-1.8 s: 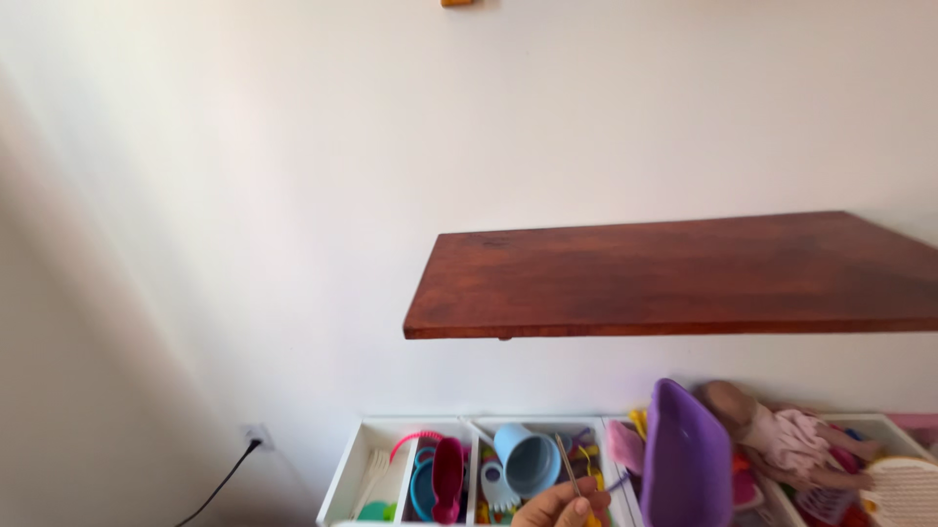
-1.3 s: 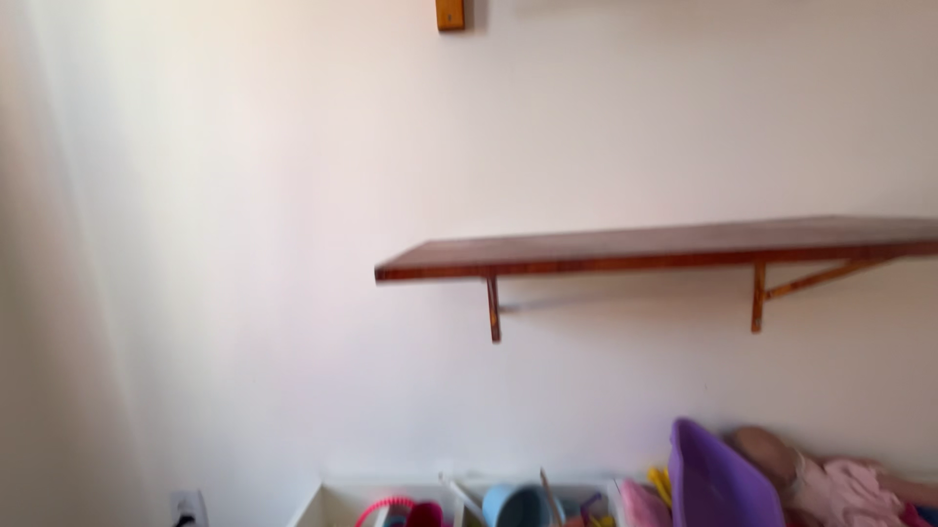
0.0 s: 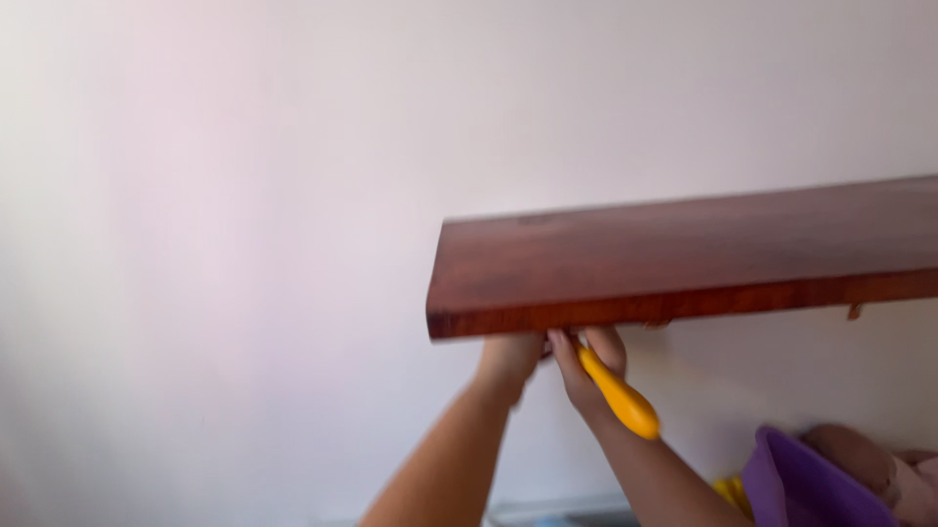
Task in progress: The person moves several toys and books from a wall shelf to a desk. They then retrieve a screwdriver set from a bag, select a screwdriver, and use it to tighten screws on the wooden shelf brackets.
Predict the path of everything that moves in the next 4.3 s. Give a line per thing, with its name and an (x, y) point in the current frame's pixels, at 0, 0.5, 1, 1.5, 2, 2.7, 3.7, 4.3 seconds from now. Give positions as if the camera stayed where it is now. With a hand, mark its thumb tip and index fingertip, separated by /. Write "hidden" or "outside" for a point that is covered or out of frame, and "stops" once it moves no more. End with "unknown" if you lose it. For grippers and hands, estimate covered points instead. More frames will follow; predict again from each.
yellow-handled screwdriver: (607, 381) (562, 316) (564, 329) (579, 330) (561, 339) (558, 347) (557, 341) (562, 321)
left hand: (545, 305)/(551, 299) (526, 288)/(534, 269) (528, 280)/(532, 272) (531, 279)/(530, 280) (533, 279)/(526, 278) (530, 291)/(515, 293) (529, 294)/(517, 296) (549, 281)/(558, 305)
right hand: (554, 334)/(555, 325) (532, 291)/(536, 284) (532, 302)/(536, 297) (550, 317)/(548, 296) (549, 349)/(562, 343) (544, 354)/(559, 347) (545, 348)/(562, 340) (552, 335)/(562, 319)

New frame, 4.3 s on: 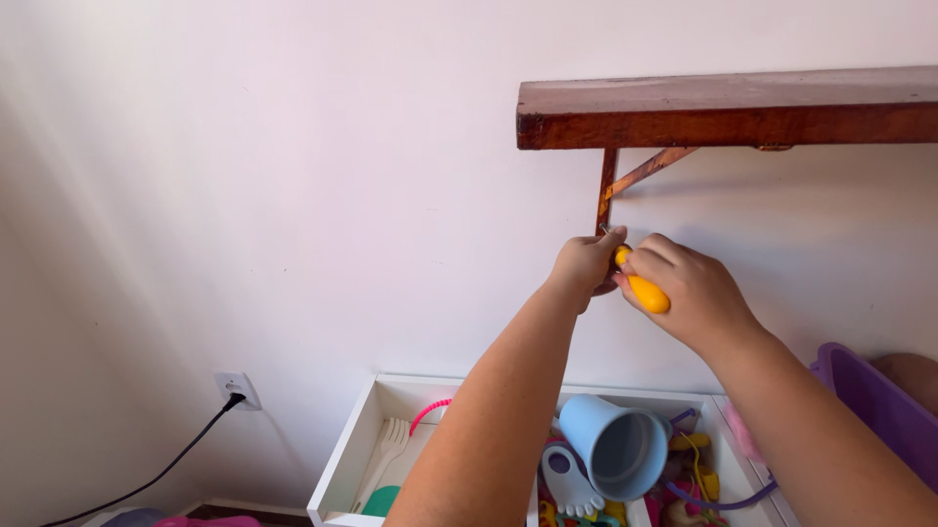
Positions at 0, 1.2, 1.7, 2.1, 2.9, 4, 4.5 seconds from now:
left hand: (623, 226)/(627, 254) (643, 254)/(650, 292) (640, 249)/(642, 281) (641, 244)/(653, 271) (620, 259)/(635, 287) (631, 239)/(649, 274) (634, 244)/(650, 271)
right hand: (620, 280)/(635, 265) (696, 299)/(651, 326) (646, 306)/(637, 316) (697, 301)/(675, 330) (623, 318)/(626, 339) (664, 290)/(654, 321) (643, 310)/(645, 302)

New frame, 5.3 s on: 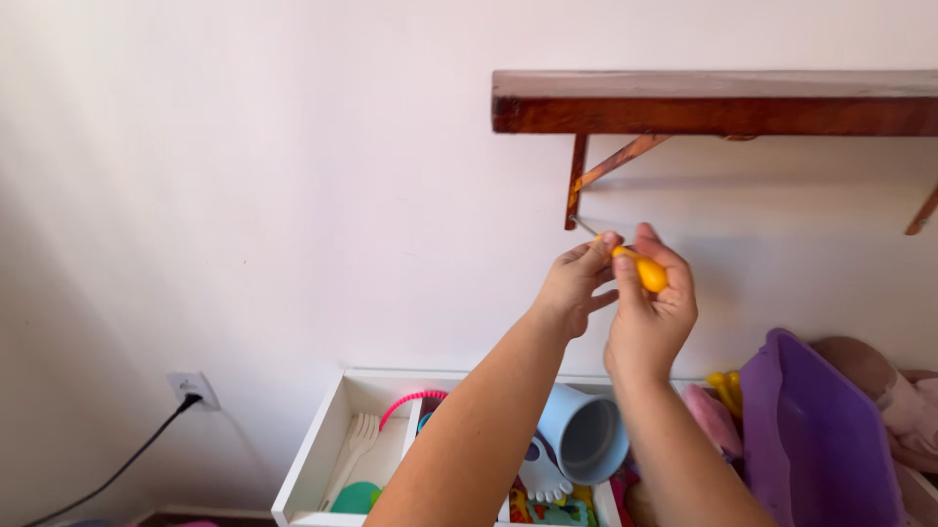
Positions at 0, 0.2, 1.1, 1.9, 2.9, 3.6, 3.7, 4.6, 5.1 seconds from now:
yellow-handled screwdriver: (624, 258) (618, 264) (603, 279) (610, 261) (597, 296) (609, 288) (609, 295) (670, 295) (661, 289)
left hand: (609, 236)/(620, 246) (612, 240)/(622, 251) (615, 241)/(604, 258) (596, 239)/(609, 267) (603, 279)/(575, 302) (614, 255)/(617, 284) (618, 266)/(610, 296) (713, 223)/(700, 192) (697, 209)/(686, 198)
right hand: (621, 265)/(634, 248) (626, 290)/(628, 257) (610, 261)/(613, 291) (628, 260)/(613, 276) (607, 297)/(584, 316) (632, 285)/(606, 296) (629, 292)/(608, 302) (675, 339)/(626, 313) (670, 335)/(622, 314)

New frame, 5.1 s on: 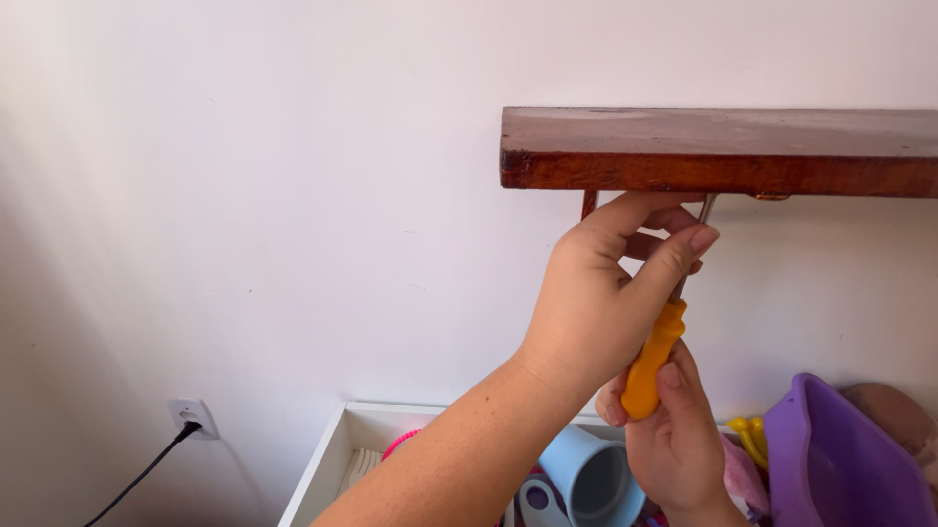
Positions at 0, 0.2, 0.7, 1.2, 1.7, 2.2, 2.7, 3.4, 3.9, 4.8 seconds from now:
yellow-handled screwdriver: (670, 319) (672, 315) (674, 317) (690, 311) (682, 307) (714, 314) (730, 257) (700, 351) (700, 304) (689, 308)
left hand: (707, 240)/(695, 228) (709, 239)/(699, 230) (709, 231)/(706, 221) (727, 235)/(739, 210) (717, 235)/(734, 210) (736, 252)/(759, 233) (749, 264)/(764, 277) (755, 258)/(775, 311) (809, 311)/(718, 313) (790, 304)/(719, 283)
right hand: (679, 367)/(629, 343) (680, 367)/(630, 340) (678, 369)/(640, 348) (720, 350)/(639, 341) (686, 356)/(647, 358) (698, 384)/(706, 366) (713, 368)/(678, 423) (705, 409)/(652, 393) (692, 408)/(624, 376) (705, 397)/(637, 408)

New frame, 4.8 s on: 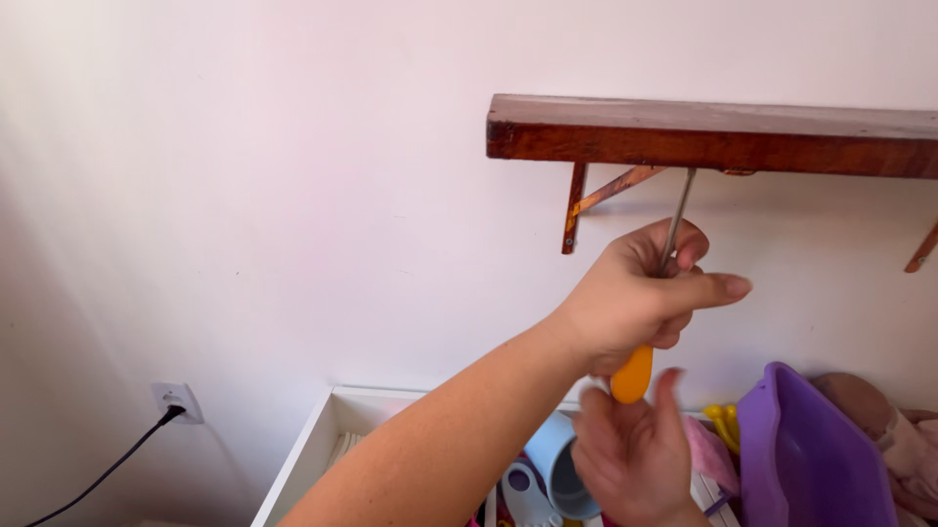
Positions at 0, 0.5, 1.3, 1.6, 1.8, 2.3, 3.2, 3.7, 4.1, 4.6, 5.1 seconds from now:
yellow-handled screwdriver: (657, 293) (658, 291) (677, 288) (656, 300) (656, 297) (655, 293) (661, 297) (660, 291) stops
left hand: (747, 287)/(685, 269) (747, 318)/(680, 275) (772, 320)/(694, 272) (742, 289)/(666, 275) (738, 285)/(691, 267) (674, 311)/(678, 275) (668, 309)/(693, 271) (667, 312)/(680, 277) (676, 313)/(674, 268) (652, 294)/(673, 278) (670, 304)/(674, 272)
right hand: (670, 380)/(605, 388) (613, 388)/(649, 348) (639, 385)/(653, 350) (666, 382)/(619, 384) (674, 377)/(630, 351) (680, 379)/(615, 336) (679, 379)/(615, 367) (685, 390)/(630, 347) (654, 377)/(616, 359) (668, 377)/(590, 351) (631, 370)/(649, 355)

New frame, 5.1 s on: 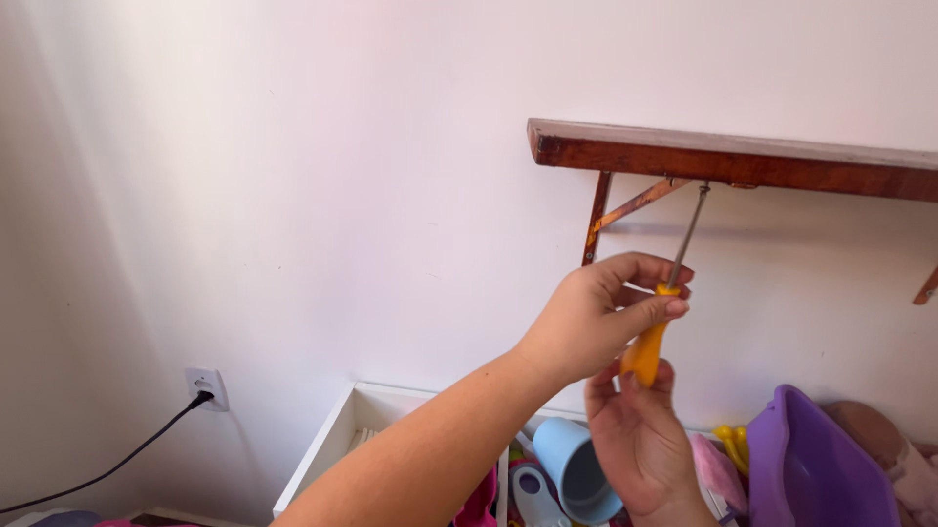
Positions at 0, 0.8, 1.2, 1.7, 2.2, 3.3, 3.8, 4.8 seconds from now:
yellow-handled screwdriver: (665, 297) (658, 299) (662, 305) (634, 334) (666, 309) (617, 236) (616, 238) (621, 230)
left hand: (683, 307)/(686, 279) (712, 206)/(686, 191) (683, 183)/(694, 180) (641, 209)/(661, 218) (541, 188)/(559, 215) (596, 163)/(602, 160) (600, 172)/(600, 171) (608, 159)/(606, 164)
right hand: (640, 371)/(657, 359) (630, 361)/(639, 324) (666, 376)/(638, 332) (638, 384)/(615, 349) (653, 346)/(653, 321) (621, 253)/(609, 236) (620, 252)/(611, 238) (624, 270)/(615, 263)

